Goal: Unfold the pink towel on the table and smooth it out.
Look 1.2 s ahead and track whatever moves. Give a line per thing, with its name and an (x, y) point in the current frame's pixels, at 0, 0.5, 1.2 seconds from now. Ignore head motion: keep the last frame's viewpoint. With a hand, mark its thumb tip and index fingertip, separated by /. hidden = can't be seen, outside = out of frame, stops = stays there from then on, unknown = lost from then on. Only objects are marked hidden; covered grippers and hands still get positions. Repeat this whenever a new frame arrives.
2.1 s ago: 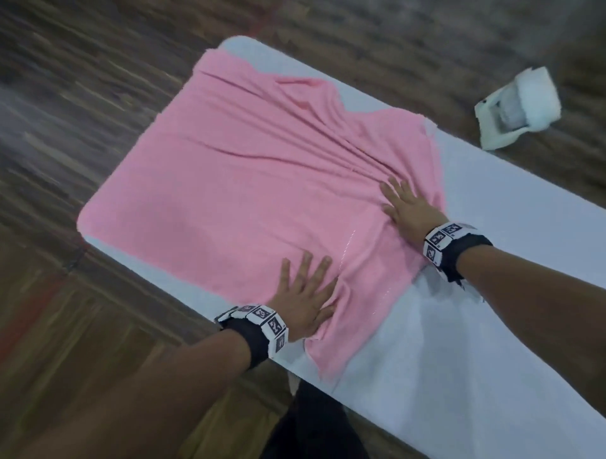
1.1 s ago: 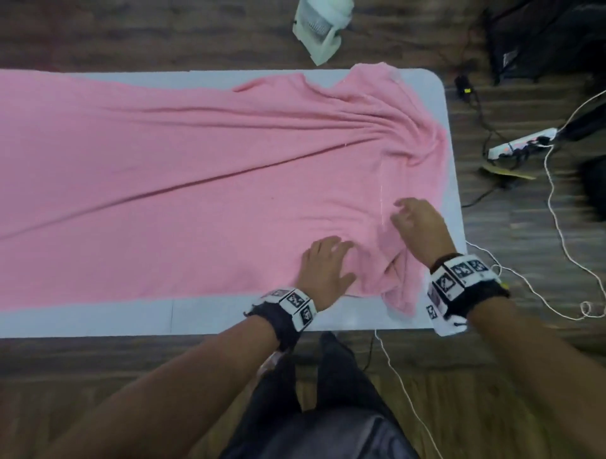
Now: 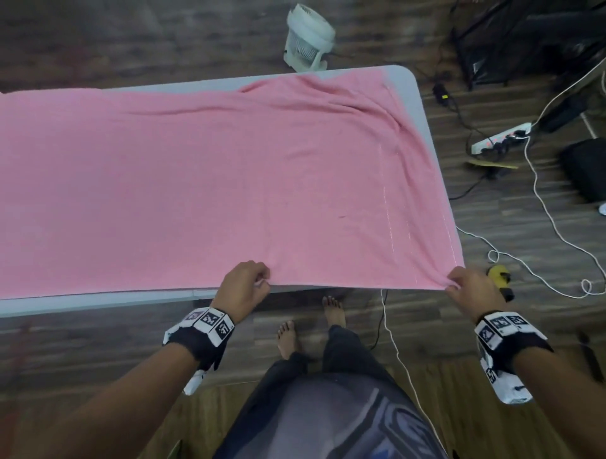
pink towel: (199, 189) (204, 196) (139, 183)
left hand: (264, 285)/(267, 280) (233, 313)/(241, 307) outside
right hand: (453, 294)/(449, 287) (341, 317)/(347, 323) (78, 290)/(79, 283)

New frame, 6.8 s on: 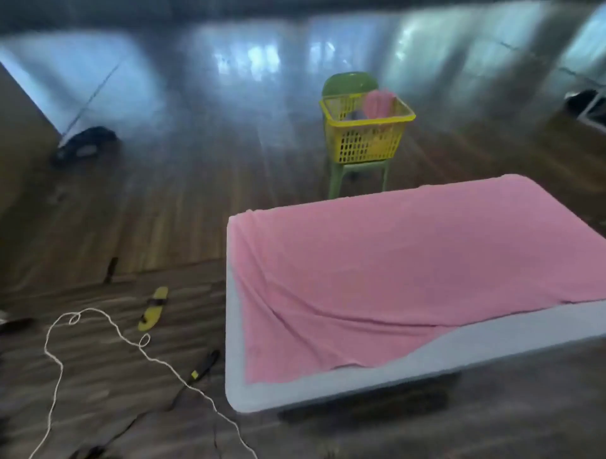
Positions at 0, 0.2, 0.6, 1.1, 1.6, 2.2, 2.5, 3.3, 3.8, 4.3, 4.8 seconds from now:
pink towel: (412, 260) (412, 260) (397, 259) (400, 259) (409, 269) (415, 276) (415, 276) (437, 264) (442, 263) (448, 269) (461, 267)

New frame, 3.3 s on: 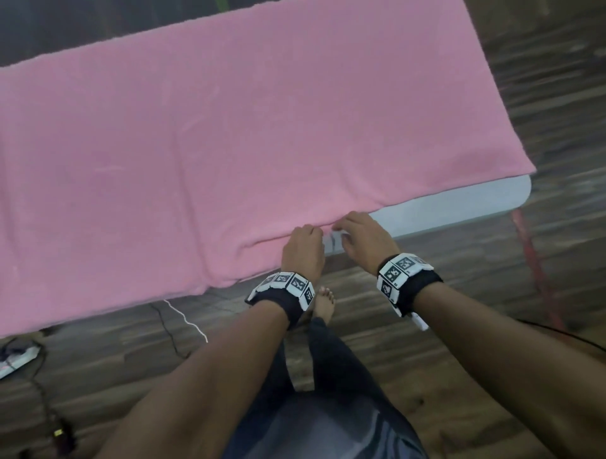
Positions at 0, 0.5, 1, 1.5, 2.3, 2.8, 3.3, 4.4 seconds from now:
pink towel: (241, 147) (242, 147) (236, 157) (250, 154) (247, 158) (236, 153) stops
left hand: (320, 243)/(320, 234) (327, 246)/(323, 246) (319, 267)/(321, 264) (313, 285)/(326, 271) (312, 286)/(322, 277) (278, 324)/(283, 324) unknown
right hand: (347, 241)/(338, 233) (357, 234)/(350, 230) (484, 209)/(475, 207) (530, 224)/(522, 209) (546, 223)/(542, 210) (436, 294)/(435, 295) unknown

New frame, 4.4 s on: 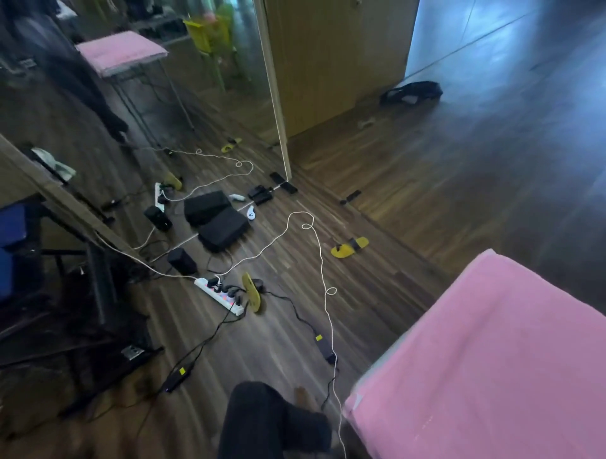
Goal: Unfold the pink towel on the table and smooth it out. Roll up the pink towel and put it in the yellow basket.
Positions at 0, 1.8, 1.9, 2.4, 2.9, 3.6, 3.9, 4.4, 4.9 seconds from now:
pink towel: (502, 379) hidden outside outside outside outside outside stops

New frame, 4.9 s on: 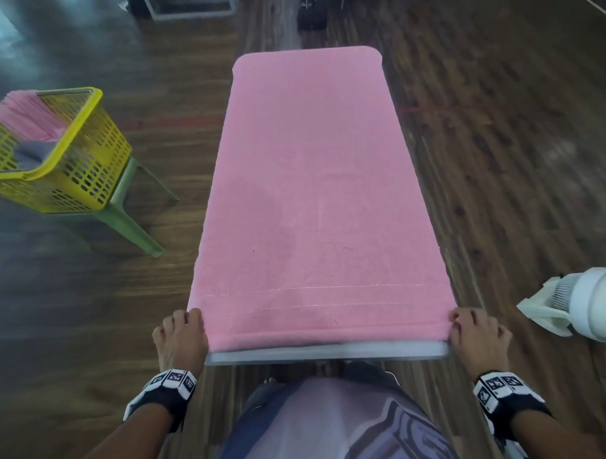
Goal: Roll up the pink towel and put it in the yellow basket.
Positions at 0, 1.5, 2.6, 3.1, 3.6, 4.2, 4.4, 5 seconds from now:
pink towel: (315, 189) (315, 191) (318, 179) (316, 172) (314, 174) (314, 171) (314, 168) (315, 163)
left hand: (196, 341)/(196, 336) (205, 350)/(209, 343) (212, 342)/(214, 336) (211, 336)/(215, 322) (213, 322)/(211, 325) (219, 324)/(220, 320) (216, 312)/(218, 305) (219, 308)/(222, 304)
right hand: (459, 336)/(455, 325) (448, 337)/(443, 329) (441, 319)/(434, 319) (434, 335)/(429, 316) (430, 316)/(427, 312) (429, 312)/(426, 308) (425, 300)/(422, 294) (417, 295)/(414, 289)

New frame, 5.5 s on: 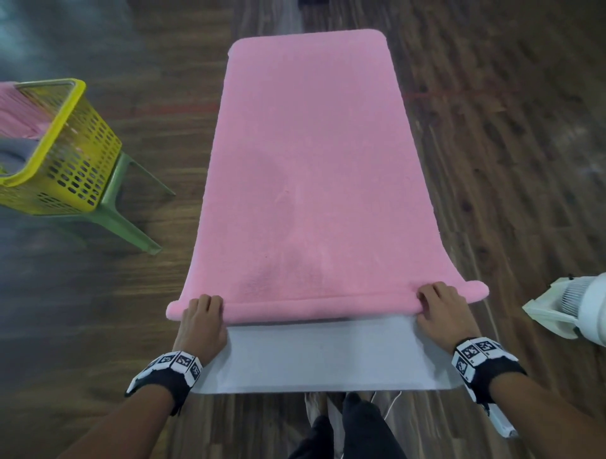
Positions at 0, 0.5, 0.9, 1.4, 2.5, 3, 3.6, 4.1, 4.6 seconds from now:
pink towel: (315, 175) (316, 180) (317, 199) (314, 193) (314, 180) (313, 193) (313, 200) (313, 193) (313, 201)
left hand: (216, 333)/(218, 317) (215, 357)/(220, 341) (213, 368)/(213, 370) (217, 362)/(218, 344) (217, 324)/(221, 299) (217, 328)/(215, 334) (223, 367)/(228, 333) (219, 335)/(221, 306) (218, 341)/(223, 324)
right hand: (425, 323)/(424, 305) (428, 335)/(425, 320) (436, 353)/(431, 350) (431, 347)/(423, 326) (420, 311)/(417, 285) (425, 330)/(424, 316) (421, 355)/(419, 319) (411, 324)/(409, 297) (420, 332)/(416, 313)

